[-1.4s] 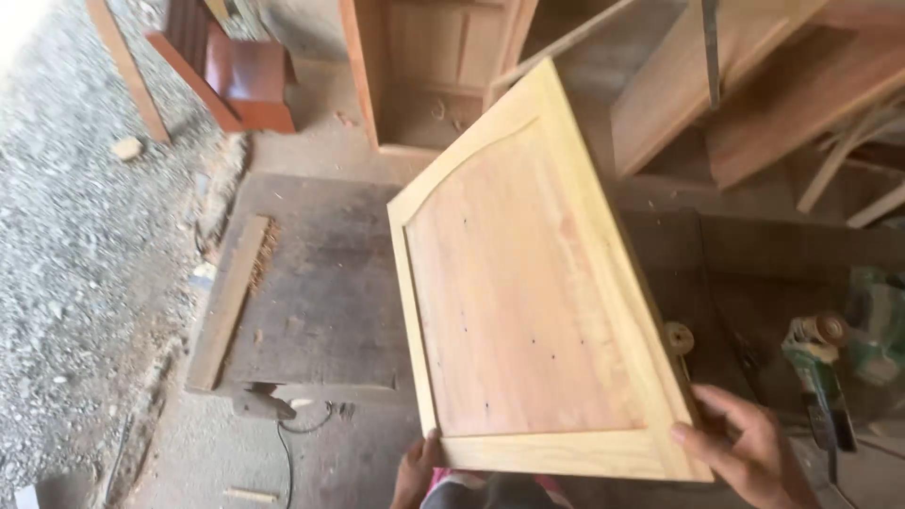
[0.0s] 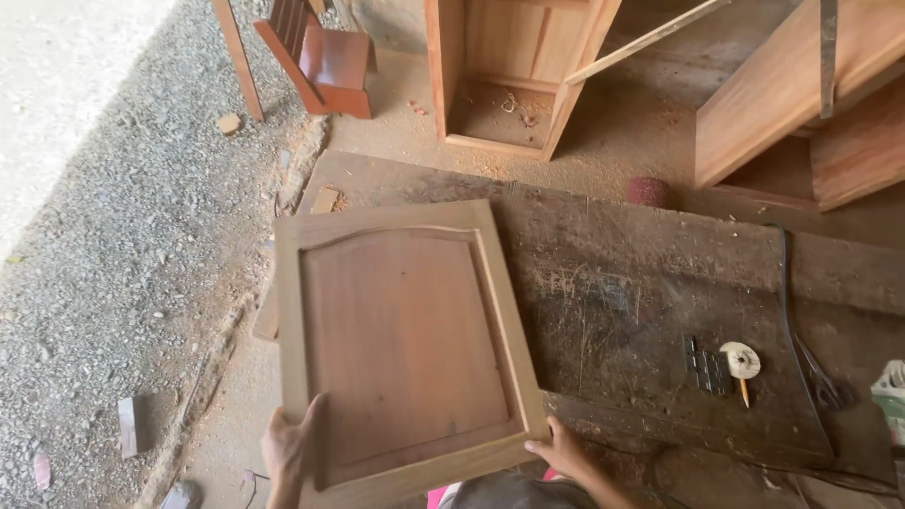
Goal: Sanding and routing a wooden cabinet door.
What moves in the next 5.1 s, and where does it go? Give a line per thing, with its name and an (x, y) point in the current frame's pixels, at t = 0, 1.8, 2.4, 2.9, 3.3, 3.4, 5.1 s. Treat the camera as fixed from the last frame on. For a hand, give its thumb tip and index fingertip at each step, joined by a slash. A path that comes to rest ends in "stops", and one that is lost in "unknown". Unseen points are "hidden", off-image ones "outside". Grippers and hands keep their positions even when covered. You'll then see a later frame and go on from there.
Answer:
wooden cabinet door: (403, 346) hidden hidden hidden hidden hidden (696, 348)
black power cord with plug: (789, 339) (789, 339) (789, 339) (789, 339) (789, 339) (789, 339) (900, 467)
left hand: (320, 397)/(297, 420) outside outside outside outside outside unknown
right hand: (527, 443)/(547, 421) outside outside outside outside outside outside

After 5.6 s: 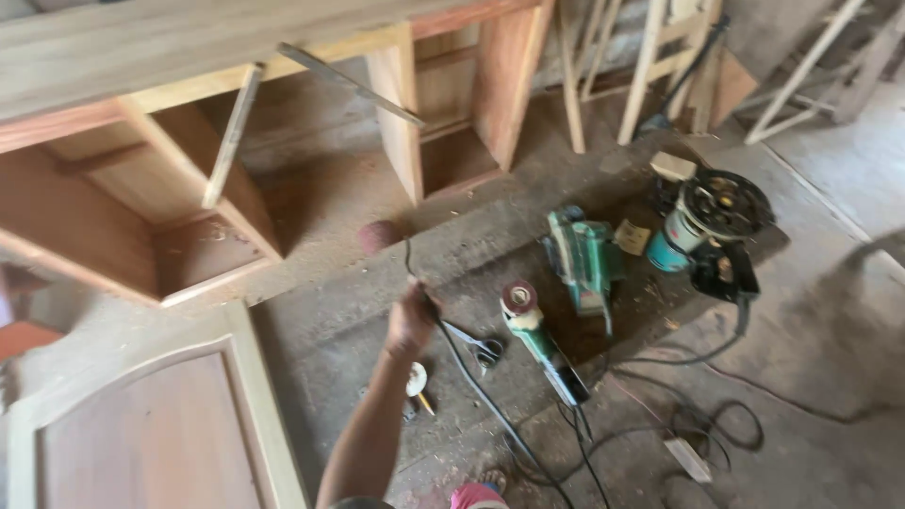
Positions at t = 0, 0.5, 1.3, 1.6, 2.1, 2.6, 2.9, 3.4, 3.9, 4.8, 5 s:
black power cord with plug: (467, 370) (456, 347) (495, 439) (517, 477) (538, 405) outside (873, 484) outside (825, 462) (813, 489) (804, 493)
white power strip: (687, 458) (687, 458) (687, 458) (687, 458) (687, 458) (687, 458) (687, 458) (687, 458) (687, 458) outside outside
left hand: (411, 282)/(422, 290) (453, 392)/(473, 398) (427, 354)/(459, 360) (423, 339)/(449, 347) (530, 382)/(529, 376) (775, 505)/outside (851, 481)/(831, 479) outside (820, 470)/(798, 464) (802, 490)/(785, 483) (795, 497)/(782, 487)

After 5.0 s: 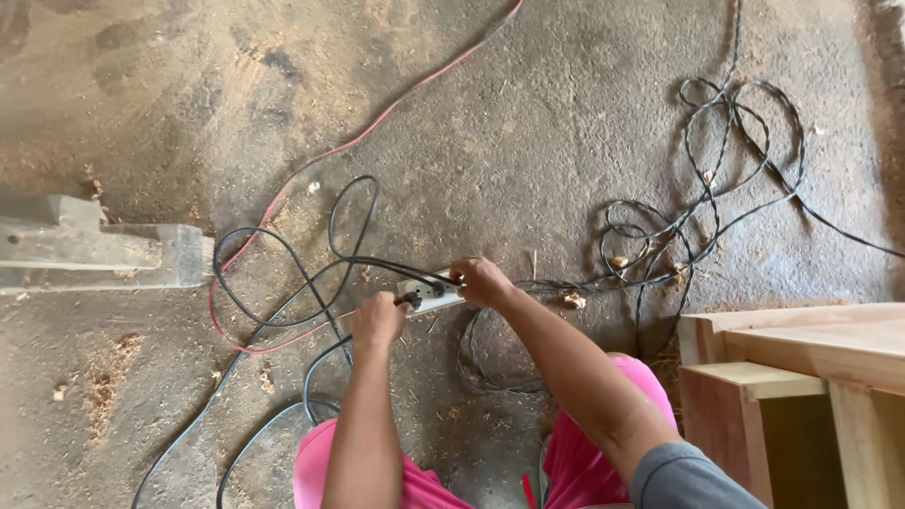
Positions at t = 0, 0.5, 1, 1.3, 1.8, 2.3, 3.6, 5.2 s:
black power cord with plug: (407, 300) (397, 303) (369, 331) (300, 401) hidden hidden hidden hidden
white power strip: (433, 293) (424, 297) (419, 310) (388, 357) stops
left hand: (410, 307)/(397, 305) (398, 309)/(387, 309) (389, 321)/(390, 328) (381, 348)/(381, 348) outside outside unknown
right hand: (463, 288)/(455, 279) (453, 292)/(441, 273) (424, 311)/(416, 272) (433, 373)/(424, 330) outside outside unknown

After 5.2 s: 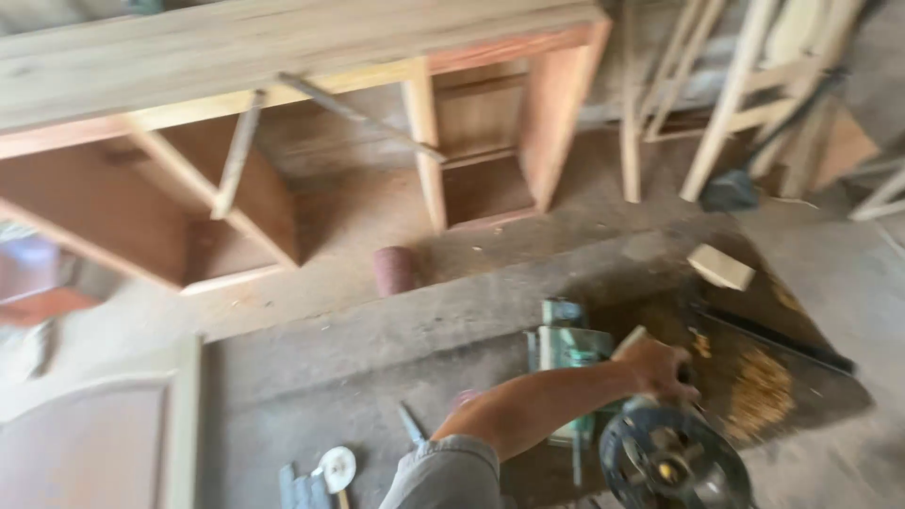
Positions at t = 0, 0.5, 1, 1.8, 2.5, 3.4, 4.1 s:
teal and silver wood router: (676, 460) (485, 505) outside (305, 446) (305, 415) (302, 432) (317, 410)
left hand: (704, 406)/(697, 362) (477, 447)/(510, 413) (235, 494)/(240, 473) (279, 391)/(291, 396) (270, 372)/(292, 373) (224, 391)/(258, 391) (244, 472)/(254, 422)

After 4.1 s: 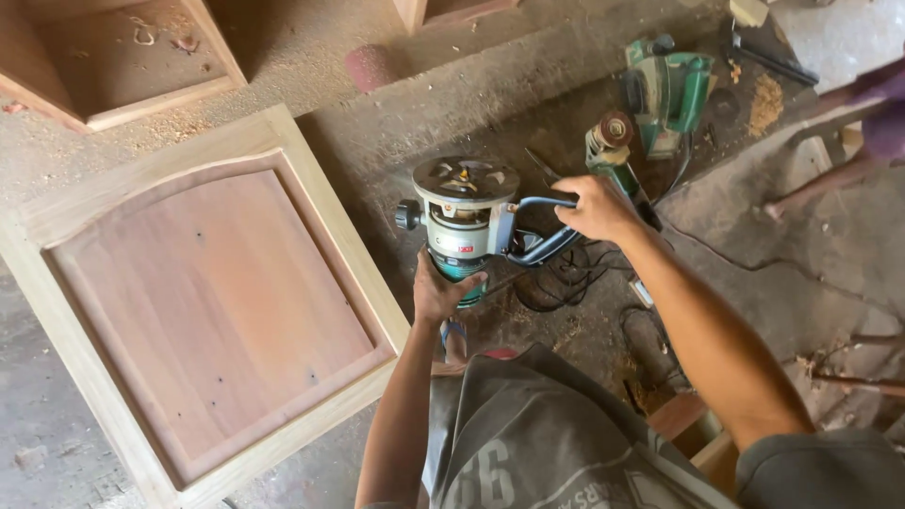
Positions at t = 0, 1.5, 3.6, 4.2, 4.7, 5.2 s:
teal and silver wood router: (464, 226) (469, 245) hidden (442, 182) (443, 163) (376, 174)
left hand: (484, 276)/(441, 242) (398, 210)/(406, 213) (414, 213)/(412, 210) (410, 137)/(412, 136) (365, 132)/(361, 132) (325, 132)/(322, 133)
right hand: (560, 212)/(556, 191) (568, 236)/(564, 209) unknown

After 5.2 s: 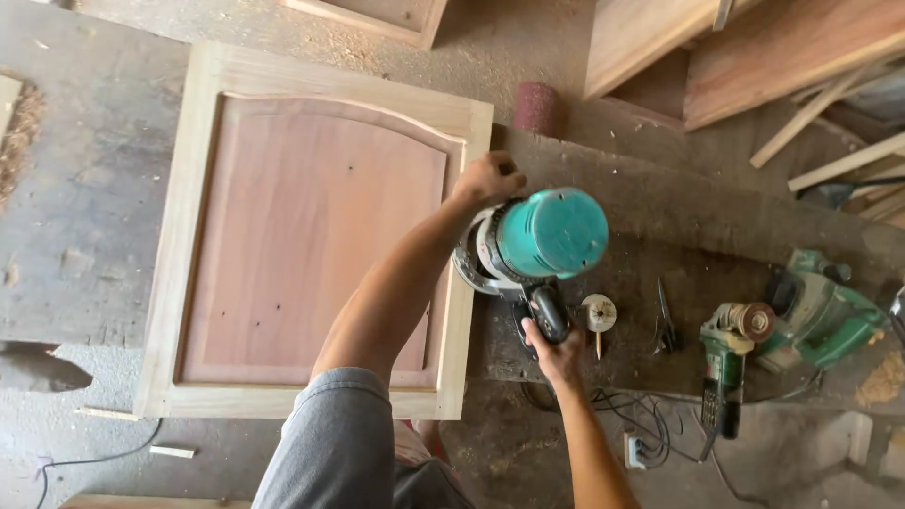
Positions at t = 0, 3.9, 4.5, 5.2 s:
wooden cabinet door: (318, 233) (318, 233) (345, 290) (335, 231)
teal and silver wood router: (534, 243) (513, 365) (492, 266) (491, 195)
left hand: (521, 180)/(511, 175) (345, 318)/(325, 290) (345, 339)/(328, 310) (352, 332)/(336, 304)
right hand: (526, 323)/(534, 305) (512, 430)/(519, 417) (500, 327)/(508, 311) (506, 221)/(512, 209)

